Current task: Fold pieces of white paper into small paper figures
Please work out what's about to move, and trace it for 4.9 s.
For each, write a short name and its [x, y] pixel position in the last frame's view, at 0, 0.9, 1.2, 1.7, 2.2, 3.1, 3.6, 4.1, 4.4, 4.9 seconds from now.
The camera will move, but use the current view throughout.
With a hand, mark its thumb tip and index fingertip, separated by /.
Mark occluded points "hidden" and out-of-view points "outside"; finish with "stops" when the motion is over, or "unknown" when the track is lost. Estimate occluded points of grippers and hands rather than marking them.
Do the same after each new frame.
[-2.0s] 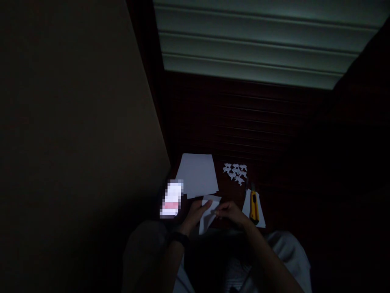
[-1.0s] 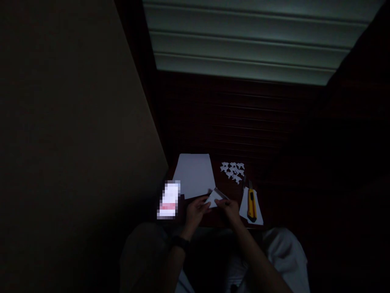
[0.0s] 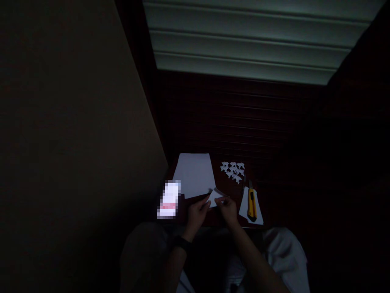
left hand: [210, 204]/[210, 196] [209, 202]/[209, 198] [207, 202]/[208, 199] [208, 203]/[208, 198] [209, 203]/[209, 198] [211, 206]/[211, 202] [212, 205]/[212, 208] stops

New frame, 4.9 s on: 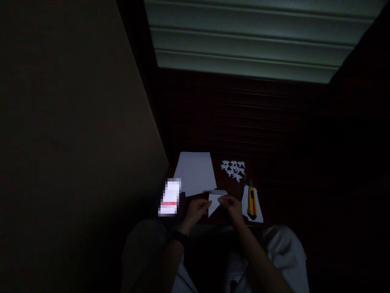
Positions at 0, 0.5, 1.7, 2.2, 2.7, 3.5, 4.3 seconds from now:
small folded white paper: [214, 202] [213, 196] stops
right hand: [222, 200]/[221, 199] [222, 199]/[223, 195] [210, 207]/[211, 212] [211, 206]/[210, 211] [210, 208]/[210, 212] stops

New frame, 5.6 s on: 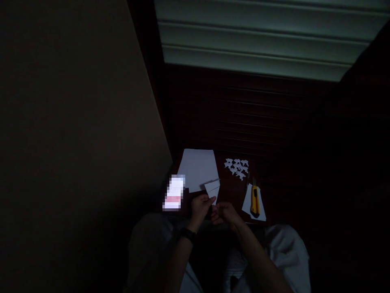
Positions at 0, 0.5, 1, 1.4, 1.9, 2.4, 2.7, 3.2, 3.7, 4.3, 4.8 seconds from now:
left hand: [214, 199]/[212, 200] [214, 198]/[212, 201] [213, 198]/[212, 203] [216, 201]/[216, 204] [216, 202]/[215, 205] [219, 210]/[218, 202] [218, 210]/[217, 200] [219, 209]/[216, 198] [219, 209]/[216, 197] [220, 212]/[217, 202] [221, 212]/[219, 200]
right hand: [214, 206]/[213, 210] [214, 206]/[214, 210] [215, 204]/[214, 208] [224, 194]/[223, 199] [221, 200]/[222, 204] [222, 197]/[224, 203] [219, 203]/[222, 203] [219, 204]/[222, 203] [220, 205]/[221, 199] stops

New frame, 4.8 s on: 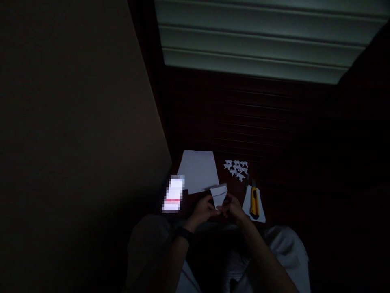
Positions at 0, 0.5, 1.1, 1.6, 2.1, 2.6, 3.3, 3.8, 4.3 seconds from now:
small folded white paper: [219, 195] [219, 197] [219, 199] [219, 200] [218, 198] [216, 199] [216, 201] [208, 192] [207, 192]
left hand: [220, 213]/[218, 201] [220, 216]/[220, 201] [220, 217]/[220, 210] [219, 218]/[219, 211] [219, 213]/[219, 205] [218, 211]/[218, 211] [218, 208]/[219, 209] unknown
right hand: [220, 206]/[221, 199] [221, 201]/[226, 193] [225, 196]/[228, 191] [227, 194]/[230, 189] [221, 204]/[224, 193] [227, 195]/[232, 187] [227, 196]/[231, 187] [218, 199]/[216, 201] [217, 203]/[215, 208]

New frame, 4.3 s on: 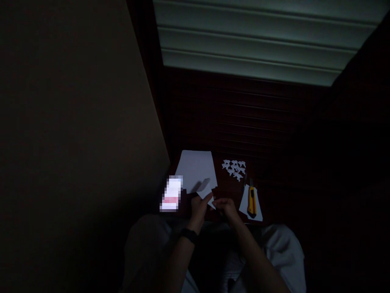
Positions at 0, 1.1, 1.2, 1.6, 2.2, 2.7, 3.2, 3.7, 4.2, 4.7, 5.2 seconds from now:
small folded white paper: [205, 191] [220, 202] [222, 207] [220, 207] [218, 206] [214, 204] [215, 201] [216, 197] [220, 199] [216, 192] [214, 203]
left hand: [212, 194]/[212, 194] [215, 189]/[217, 193] [215, 190]/[217, 193] [214, 188]/[215, 191] [215, 188]/[215, 193] [210, 186]/[208, 192] [209, 186]/[211, 188] [216, 198]/[215, 195] [217, 202]/[212, 189] [222, 202]/[215, 185] [212, 197]/[217, 197]
right hand: [215, 203]/[213, 207] [220, 195]/[218, 185] [220, 195]/[218, 184] [222, 196]/[220, 187] [225, 200]/[224, 192] [226, 205]/[227, 198] [223, 202]/[222, 200] [226, 196]/[224, 194] [228, 199]/[229, 187] [221, 196]/[224, 188] [222, 199]/[226, 188]

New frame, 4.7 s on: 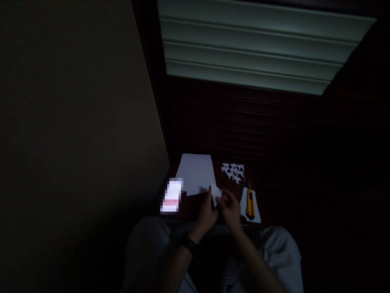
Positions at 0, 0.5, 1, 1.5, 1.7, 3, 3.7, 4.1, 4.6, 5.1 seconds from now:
small folded white paper: [216, 195] [213, 205] [216, 207] [219, 214] [219, 212] [211, 197] [210, 198] [215, 203] [217, 210] [215, 213]
left hand: [221, 204]/[214, 187] [212, 199]/[216, 199] [212, 203]/[213, 198] [209, 204]/[211, 203] [208, 203]/[212, 198] [209, 201]/[210, 198] [208, 200]/[208, 197] [209, 206]/[208, 194] [212, 207]/[214, 202] [214, 209]/[215, 207]
right hand: [221, 198]/[223, 190] [222, 201]/[225, 190] [224, 209]/[221, 204] [225, 209]/[222, 206] [225, 210]/[222, 206] [225, 201]/[226, 199] [220, 204]/[219, 203] [229, 203]/[228, 202] [228, 209]/[226, 209] [227, 209]/[224, 208]

